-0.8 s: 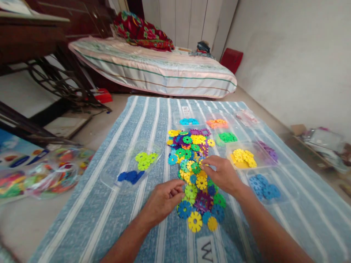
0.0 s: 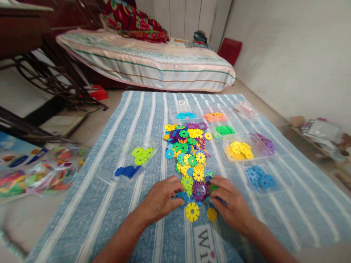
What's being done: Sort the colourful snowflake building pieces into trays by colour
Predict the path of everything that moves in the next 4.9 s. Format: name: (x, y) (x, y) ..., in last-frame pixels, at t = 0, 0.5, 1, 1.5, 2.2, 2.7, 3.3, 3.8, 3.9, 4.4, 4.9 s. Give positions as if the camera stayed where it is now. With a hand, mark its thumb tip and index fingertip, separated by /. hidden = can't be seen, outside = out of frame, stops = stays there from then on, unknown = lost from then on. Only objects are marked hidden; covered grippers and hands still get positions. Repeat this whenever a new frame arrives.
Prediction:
purple square building piece: (200, 191) (200, 191) (200, 191) (200, 191) (195, 186) (273, 132) hidden hidden hidden hidden hidden
small dark blue snowflake: (208, 180) (208, 180) (208, 180) (208, 180) (208, 180) (208, 180) (208, 175) (206, 179) (206, 177) (193, 118) (234, 142)
large blue snowflake: (182, 199) (183, 195) (181, 191) (182, 190) (180, 186) stops
left hand: (181, 202)/(183, 198) (181, 196)/(183, 195) (180, 192)/(181, 191) (181, 189)/(183, 188) (181, 185)/(181, 183) (180, 184)/(181, 183) (181, 184)/(182, 183) (180, 185)/(182, 184) (179, 186)/(181, 185) (179, 186)/(181, 186) (181, 184)/(182, 182)
right hand: (213, 197)/(210, 200) (211, 196)/(209, 199) (193, 133)/(193, 138) (193, 169)/(193, 169) (198, 195)/(195, 197) (270, 132)/(270, 135) (212, 178)/(209, 177) (209, 183)/(204, 179) (208, 181)/(203, 177) (194, 122)/(193, 124) (234, 147)/(228, 141)

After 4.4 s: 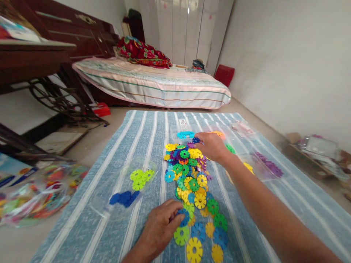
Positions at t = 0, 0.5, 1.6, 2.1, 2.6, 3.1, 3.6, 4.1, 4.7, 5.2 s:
small dark blue snowflake: (196, 140) (237, 165) (216, 198) (185, 220) hidden hidden hidden hidden hidden hidden
large yellow snowflake: (200, 201) (200, 201) (200, 201) (200, 201) (200, 201) (202, 197) (232, 174) hidden hidden hidden
small light blue snowflake: (191, 198) (191, 198) (191, 198) (191, 198) (191, 198) (191, 198) (191, 198) (191, 198) (192, 188) hidden
left hand: (182, 216)/(184, 216) (183, 213)/(185, 211) (182, 211)/(184, 207) (183, 215)/(182, 223) (128, 187)/(123, 197) (166, 203)/(165, 209) (176, 220)/(176, 223) (184, 216)/(181, 214) (180, 218)/(178, 218) (180, 219)/(177, 219)
right hand: (196, 144)/(195, 145) (238, 169)/(231, 163) (217, 205)/(212, 198) (185, 226)/(181, 221) (220, 201)/(215, 199) (202, 204)/(201, 193) (234, 178)/(232, 177) (199, 202)/(195, 195) (197, 195)/(191, 197) (197, 134)/(195, 136)

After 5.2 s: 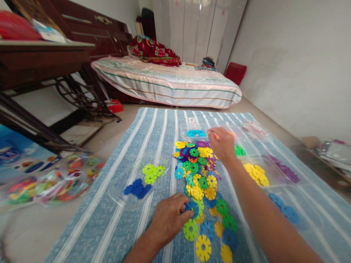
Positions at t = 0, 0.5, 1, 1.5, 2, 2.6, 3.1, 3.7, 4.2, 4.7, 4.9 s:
small yellow snowflake: (219, 229) (219, 229) (219, 229) (219, 229) (219, 229) (221, 227) (246, 205) hidden hidden hidden hidden
small lime green snowflake: hidden hidden hidden hidden (203, 214) (203, 214) (203, 214) (203, 214) (203, 214) (195, 206) (191, 208)
left hand: (189, 213)/(186, 213) (190, 210)/(188, 211) (190, 210)/(188, 210) (194, 211)/(191, 215) (193, 210)/(192, 213) (193, 210)/(192, 213) (193, 210)/(193, 213) (193, 209)/(193, 212) (198, 209)/(193, 206) (195, 211)/(190, 210) (194, 214)/(191, 217)
right hand: (209, 132)/(206, 134) (227, 195)/(222, 194) (218, 234)/(214, 227) (204, 210)/(199, 212) (263, 217)/(262, 214) (224, 227)/(219, 228) (254, 207)/(253, 208) (231, 252)/(227, 249) (259, 197)/(257, 195) (225, 225)/(219, 220) (220, 233)/(214, 229)

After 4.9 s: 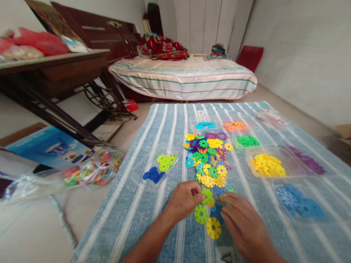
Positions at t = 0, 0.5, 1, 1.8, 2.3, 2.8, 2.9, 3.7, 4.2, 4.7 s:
large lime green snowflake: (201, 213) (201, 213) (201, 213) (203, 214) (185, 184) hidden hidden hidden hidden hidden
large lime green snowflake: (207, 196) (207, 196) (207, 196) (207, 196) (207, 196) (207, 196) (207, 196) (208, 202) (165, 159) hidden
left hand: (203, 197)/(200, 199) (164, 157)/(162, 164) (172, 164)/(173, 166) (199, 215)/(200, 212) (181, 183)/(180, 188) (168, 157)/(169, 158) (182, 167)/(181, 171) (205, 199)/(204, 199) (163, 159)/(164, 163) (184, 162)/(183, 166)
right hand: (227, 214)/(221, 211) (228, 220)/(222, 216) (226, 219)/(219, 217) (213, 229)/(211, 218) (213, 232)/(212, 220) (212, 229)/(211, 218) (212, 228)/(211, 218) (211, 231)/(211, 218) (210, 231)/(211, 218) (210, 228)/(210, 218)

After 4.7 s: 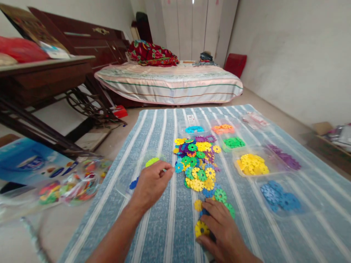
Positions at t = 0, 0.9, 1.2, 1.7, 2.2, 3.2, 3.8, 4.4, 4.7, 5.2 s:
large green snowflake: (229, 210) (229, 210) (226, 204) (225, 205) hidden hidden hidden hidden hidden hidden
left hand: (172, 169)/(172, 173) (186, 172)/(186, 176) stops
right hand: (200, 235)/(200, 224) (241, 183)/(238, 181) (228, 207)/(227, 205) (229, 201)/(228, 206) (229, 167)/(227, 166) (225, 192)/(223, 198) (241, 153)/(239, 150) (235, 231)/(229, 219) (234, 219)/(235, 226) (258, 199)/(257, 196)

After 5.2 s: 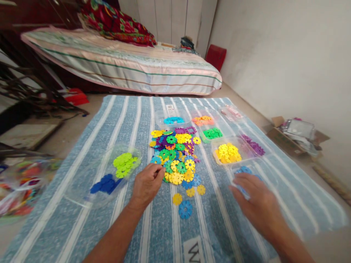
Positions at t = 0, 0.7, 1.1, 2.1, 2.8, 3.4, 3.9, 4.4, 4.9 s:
large blue snowflake: (185, 209) (184, 214) (232, 182) hidden hidden hidden hidden hidden hidden
small yellow snowflake: (190, 191) (190, 191) (190, 191) (190, 191) (188, 194) (180, 197) hidden hidden hidden
right hand: (232, 187)/(231, 184) (190, 214)/(186, 212) (238, 182)/(239, 184) (204, 186)/(203, 181) (188, 196)/(190, 194) (173, 202)/(181, 198) (183, 201)/(180, 205) (201, 176)/(205, 173) (192, 191)/(194, 185)

